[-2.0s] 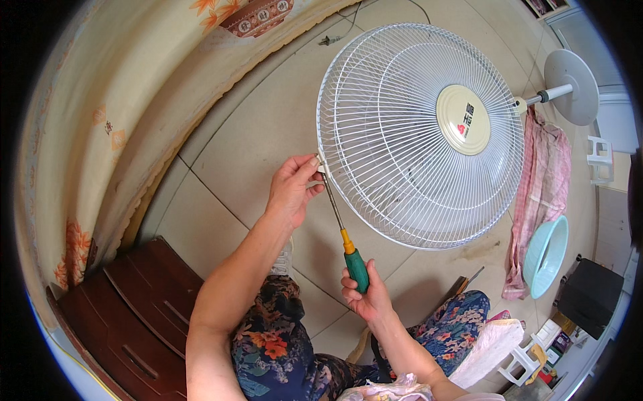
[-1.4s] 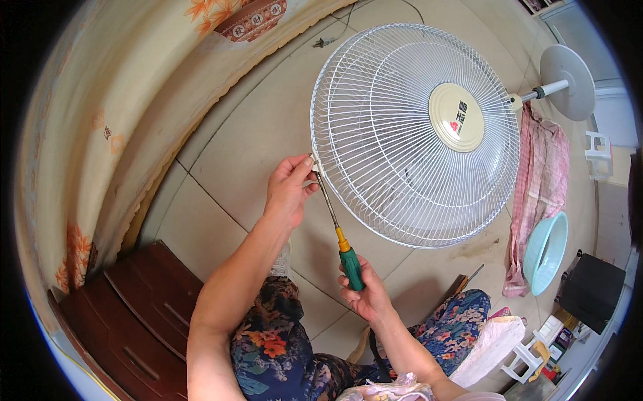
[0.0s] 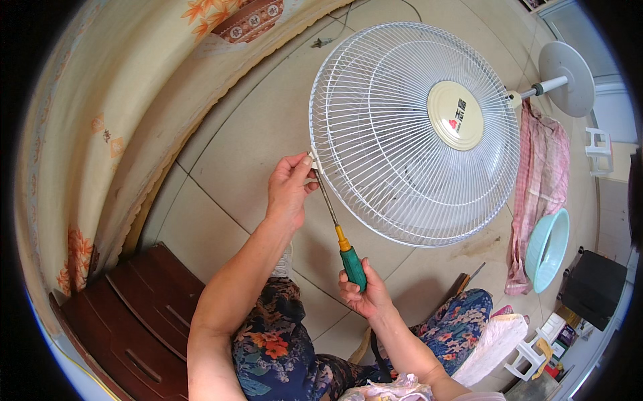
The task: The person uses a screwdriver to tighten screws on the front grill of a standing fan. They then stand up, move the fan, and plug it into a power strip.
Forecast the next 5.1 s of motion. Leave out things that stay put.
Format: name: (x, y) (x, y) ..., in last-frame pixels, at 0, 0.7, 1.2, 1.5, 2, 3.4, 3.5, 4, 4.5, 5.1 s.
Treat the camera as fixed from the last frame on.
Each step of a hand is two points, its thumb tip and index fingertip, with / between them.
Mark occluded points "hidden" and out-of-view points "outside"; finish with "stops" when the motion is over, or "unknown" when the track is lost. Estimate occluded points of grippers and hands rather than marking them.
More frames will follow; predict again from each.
right hand: (366, 262)/(348, 261) (354, 264)/(349, 255) (354, 261)/(347, 255) (351, 264)/(346, 256) (344, 267)/(350, 252) (354, 271)/(339, 259) stops

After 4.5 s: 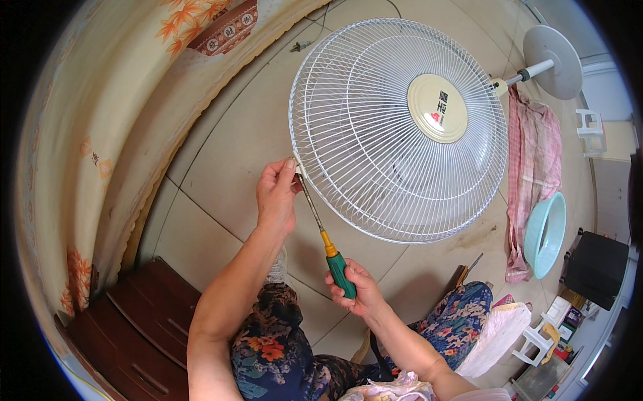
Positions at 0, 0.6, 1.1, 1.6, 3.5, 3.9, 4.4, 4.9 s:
green and yellow screwdriver: (330, 248) (335, 246) (338, 249) (339, 245) hidden hidden hidden outside
white standing fan: (413, 122) (412, 123) (412, 122) (411, 122) (435, 112) stops
left hand: (289, 161)/(292, 162) (288, 162)/(291, 162) (287, 162)/(289, 163) (285, 162)/(288, 163) outside outside outside outside
right hand: (345, 272)/(335, 261) (343, 274)/(337, 261) (341, 271)/(333, 258) (340, 268)/(336, 258) outside outside outside outside

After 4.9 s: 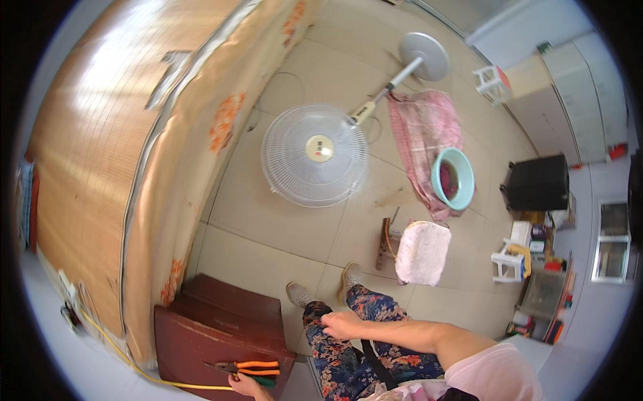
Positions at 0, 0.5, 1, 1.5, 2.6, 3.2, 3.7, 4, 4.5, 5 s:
white standing fan: (328, 145) (328, 145) (328, 145) (328, 145) (330, 146) (333, 154) (340, 167) (345, 178) (304, 208) (209, 188)
left hand: (236, 377)/(229, 379) (258, 367)/(252, 365) (356, 288)/(345, 281) (362, 221)/(355, 220) (349, 143)/(350, 141) (340, 136)/(338, 134) (350, 147)/(348, 146) (363, 143)/(353, 148) (380, 103)/(349, 112) (382, 26)/(334, 39)
right hand: (323, 331)/(324, 325) (389, 292)/(390, 288) (432, 247)/(431, 245) (442, 188)/(441, 186) (379, 101)/(376, 100) (378, 103)/(378, 102) (385, 109)/(384, 108) (389, 109)/(386, 108) (368, 101)/(368, 100) (346, 90)/(344, 88)

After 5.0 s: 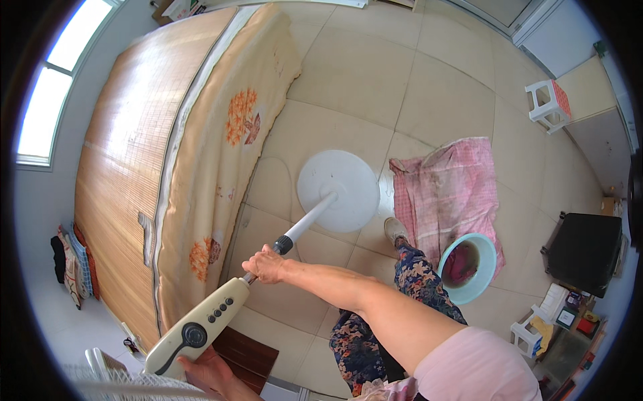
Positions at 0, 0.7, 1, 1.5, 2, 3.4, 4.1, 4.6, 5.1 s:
white standing fan: (186, 339) (88, 264) (82, 223) (172, 42) outside outside (341, 174) hidden hidden
fan plug with grey cord: hidden hidden hidden hidden hidden hidden hidden (245, 218) (266, 248)
left hand: (176, 357)/(175, 336) (185, 288)/(180, 271) (186, 252)/(180, 239) (261, 154)/(227, 154) (339, 129)/(255, 126) (278, 333)/(274, 329) (257, 233)/(258, 233) (260, 217)/(252, 212) (276, 250)/(277, 249)
right hand: (259, 274)/(256, 272) (258, 232)/(251, 205) (221, 265)/(198, 192) (386, 101)/(322, 100) (475, 102)/(434, 93) (297, 145)/(343, 85) (437, 196)/(481, 125) unknown

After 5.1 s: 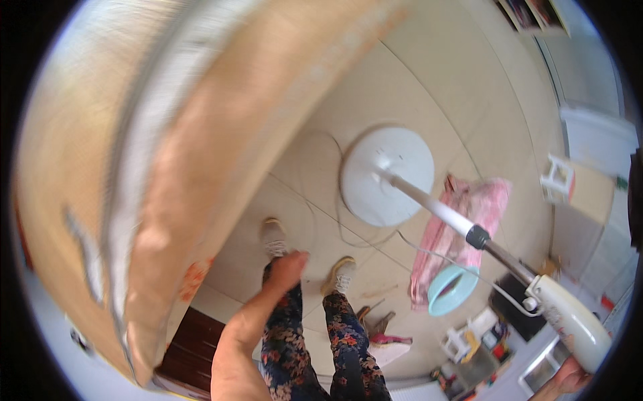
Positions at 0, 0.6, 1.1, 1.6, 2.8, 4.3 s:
fan plug with grey cord: (299, 265) outside outside outside outside outside
left hand: (302, 260)/(303, 258) outside outside outside outside outside

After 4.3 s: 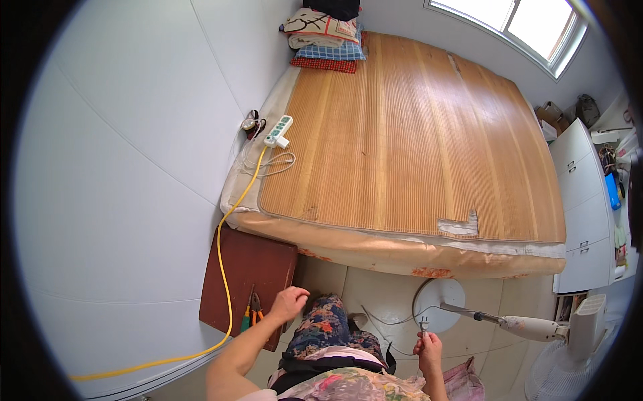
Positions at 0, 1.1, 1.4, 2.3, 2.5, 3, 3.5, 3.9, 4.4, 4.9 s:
fan plug with grey cord: (424, 327) (408, 319) (400, 306) (376, 215) (369, 212) (365, 213) (375, 212) stops
white and green power strip: (278, 130) (281, 135) (308, 142) (368, 208) (363, 207) (364, 209) (367, 212) stops
white charger with cable: (283, 142) (283, 142) (321, 140) (410, 195) stops
left hand: (305, 296)/(306, 293) (275, 159)/(267, 153) (298, 163)/(297, 159) (344, 226)/(353, 205) (342, 225)/(350, 205) (338, 227)/(347, 207) (336, 217)/(346, 201) (311, 218)/(321, 204) (322, 262)/(335, 256) (366, 273)/(373, 272)
right hand: (426, 332)/(421, 335) (407, 315)/(405, 323) (398, 307)/(399, 310) (378, 216)/(381, 217) (374, 213)/(376, 215) (359, 220)/(361, 219) (369, 256)/(374, 250) (319, 381)/(320, 383) (311, 388)/(312, 388) (274, 378)/(270, 377)

